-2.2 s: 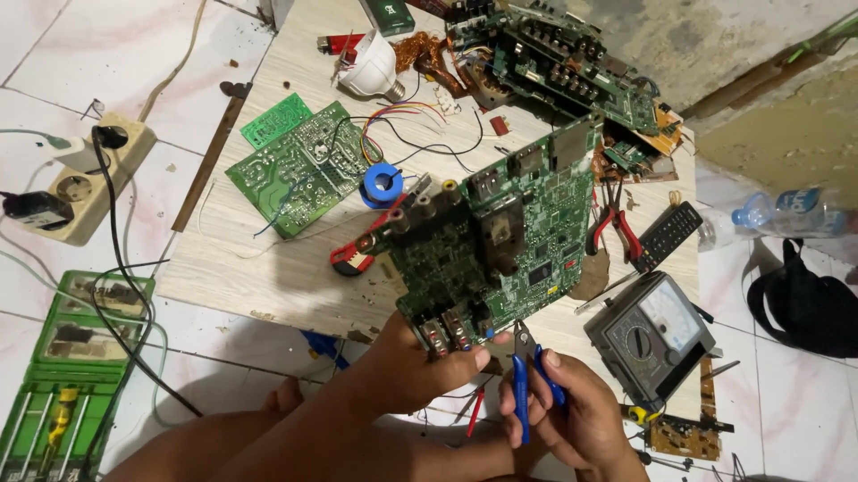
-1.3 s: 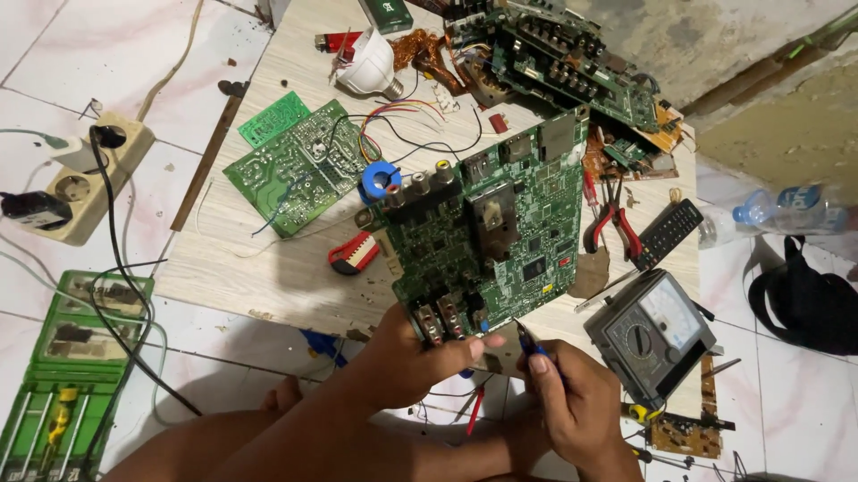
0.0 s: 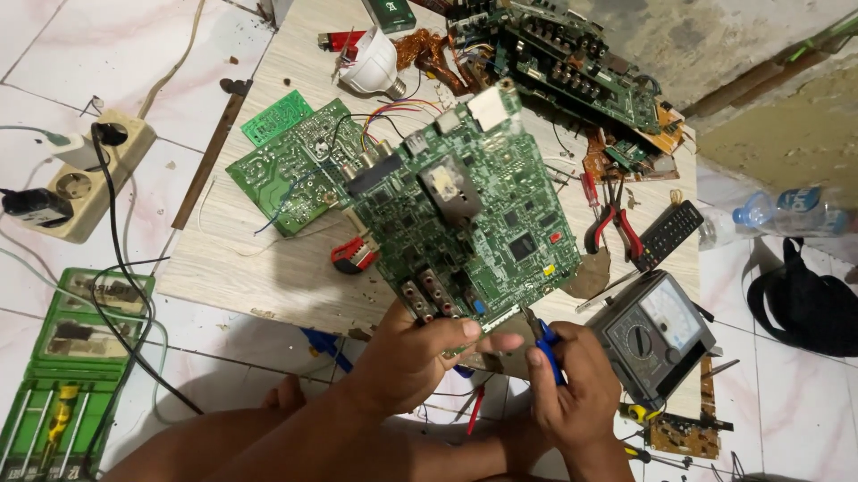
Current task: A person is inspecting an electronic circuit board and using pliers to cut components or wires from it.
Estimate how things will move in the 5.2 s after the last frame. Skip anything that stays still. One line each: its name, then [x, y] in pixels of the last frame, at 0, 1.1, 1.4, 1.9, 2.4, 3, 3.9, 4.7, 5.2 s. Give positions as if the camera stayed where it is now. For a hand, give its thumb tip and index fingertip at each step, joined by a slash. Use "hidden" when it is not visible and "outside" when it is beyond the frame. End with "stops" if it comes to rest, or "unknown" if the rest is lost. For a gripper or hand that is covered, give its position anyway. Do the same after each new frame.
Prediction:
large green circuit board with AV sockets: [463, 221] [450, 219] [472, 226] [471, 227] [476, 231] [482, 246] [460, 230] [440, 229] [459, 243]
blue-handled cutting pliers: [544, 345] [534, 348] [526, 360] [533, 372] [537, 374] [539, 362] [535, 341] [516, 333] [578, 319]
left hand: [467, 332]/[481, 300] [454, 324]/[481, 288] [466, 345]/[484, 318] [467, 349]/[484, 312] [468, 350]/[489, 316] [482, 359]/[505, 347] [471, 338]/[490, 308] [448, 315]/[458, 310] [447, 328]/[463, 308]
right hand: [533, 351]/[547, 365] [557, 361]/[535, 376] [555, 357]/[533, 394] [563, 355]/[547, 400] [564, 356]/[539, 389] [559, 349]/[543, 387] [529, 350]/[526, 344] [512, 349]/[523, 369] [581, 333]/[562, 345]

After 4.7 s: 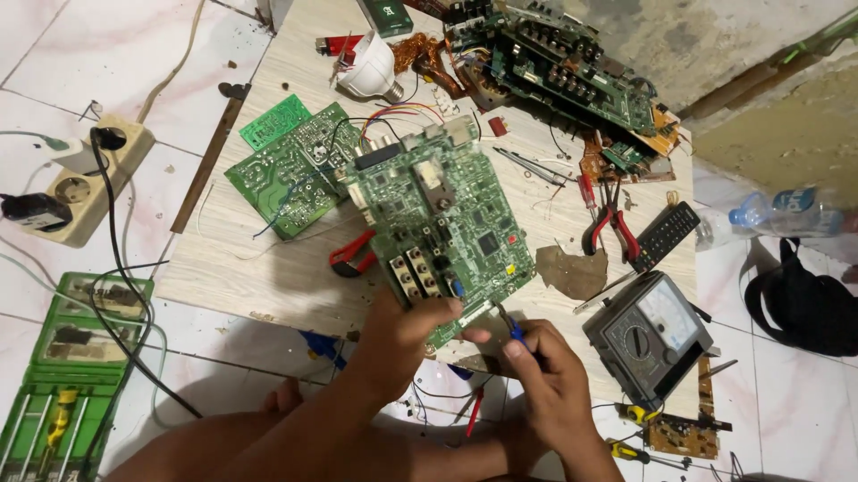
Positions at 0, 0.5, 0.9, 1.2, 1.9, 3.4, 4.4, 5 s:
large green circuit board with AV sockets: [440, 230] [459, 244] [487, 264] [501, 244] [478, 248] [489, 265] [500, 268] [492, 259]
blue-handled cutting pliers: [516, 333] [578, 319] [581, 323] [560, 340] [532, 344] [458, 390] [469, 386] [454, 394]
left hand: [449, 316]/[458, 311] [447, 330]/[463, 309] [441, 328]/[473, 284] [441, 280]/[464, 271] [422, 265]/[443, 243] [446, 296]/[462, 230] [450, 307]/[464, 239] [438, 307]/[441, 237]
right hand: [512, 349]/[523, 369] [581, 333]/[562, 346] [558, 345]/[575, 349] [521, 358]/[550, 367] [560, 352]/[538, 369] [477, 362]/[482, 405] [485, 366]/[494, 405] [468, 383]/[472, 423]

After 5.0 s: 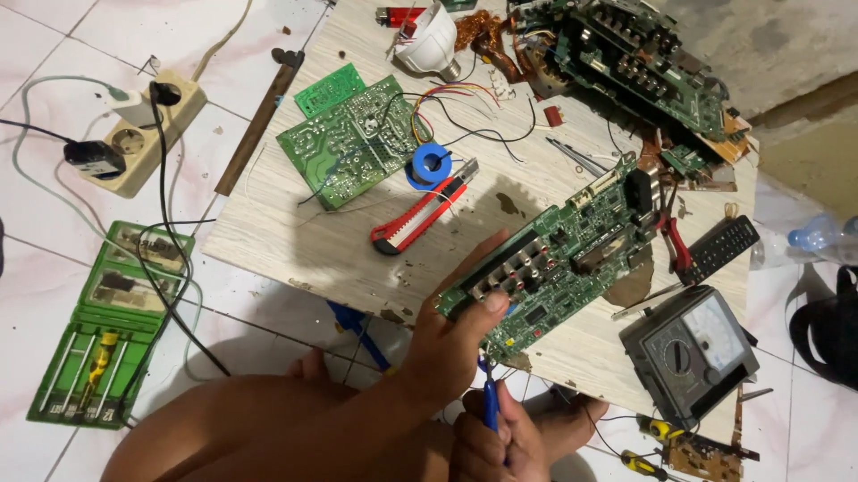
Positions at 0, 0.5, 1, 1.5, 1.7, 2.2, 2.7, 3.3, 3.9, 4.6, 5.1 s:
large green circuit board with AV sockets: [558, 264] [547, 254] [571, 278] [577, 284] [569, 281] [562, 270] [557, 271] [558, 278] [564, 273] [511, 254] [506, 253]
blue-handled cutting pliers: [491, 395] [498, 403] [500, 402] [497, 397] [501, 367] [506, 378] [498, 408] [493, 407] [509, 400] [584, 386] [563, 371]
left hand: [496, 306]/[504, 234] [476, 265]/[489, 205] [507, 303]/[525, 233] [515, 317]/[538, 249] [515, 311]/[538, 246] [510, 291]/[524, 228] [495, 278]/[509, 220] [501, 286]/[515, 230] [505, 290]/[517, 230] [456, 249]/[460, 197] [474, 258]/[469, 198]
right hand: [506, 386]/[507, 427] [530, 386]/[493, 407] [522, 377]/[516, 421] [518, 378]/[510, 416] [509, 388]/[502, 401] [498, 389]/[506, 371] [524, 383]/[513, 425] [522, 379]/[515, 427] [526, 373]/[531, 422] [552, 419]/[562, 400] [544, 376]/[561, 327]

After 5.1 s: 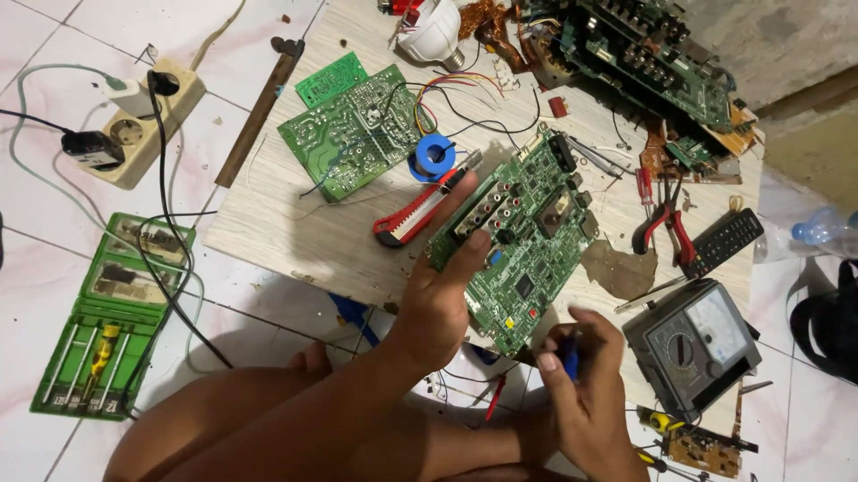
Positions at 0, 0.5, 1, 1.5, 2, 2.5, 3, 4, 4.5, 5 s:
large green circuit board with AV sockets: [513, 238] [520, 241] [522, 244] [519, 245] [526, 241] [485, 251] [454, 255] [476, 244] [466, 238] [533, 306]
blue-handled cutting pliers: [568, 357] [525, 359] [522, 358] [521, 359] [543, 363] [529, 371] [531, 361] [532, 367] [534, 351] [527, 392]
left hand: [481, 243]/[476, 182] [493, 251]/[483, 188] [499, 261]/[489, 200] [493, 260]/[483, 205] [440, 201]/[490, 182] [445, 217]/[508, 205] [414, 287]/[470, 221] [440, 281]/[497, 219] [454, 244]/[494, 220] [530, 433]/[539, 281]
right hand: [549, 362]/[567, 313] [507, 368]/[528, 326] [502, 367]/[522, 329] [500, 367]/[522, 337] [520, 369]/[549, 349] [507, 376]/[530, 339] [512, 369]/[532, 340] [509, 371]/[530, 350] [513, 359]/[525, 340] [525, 352]/[505, 367]

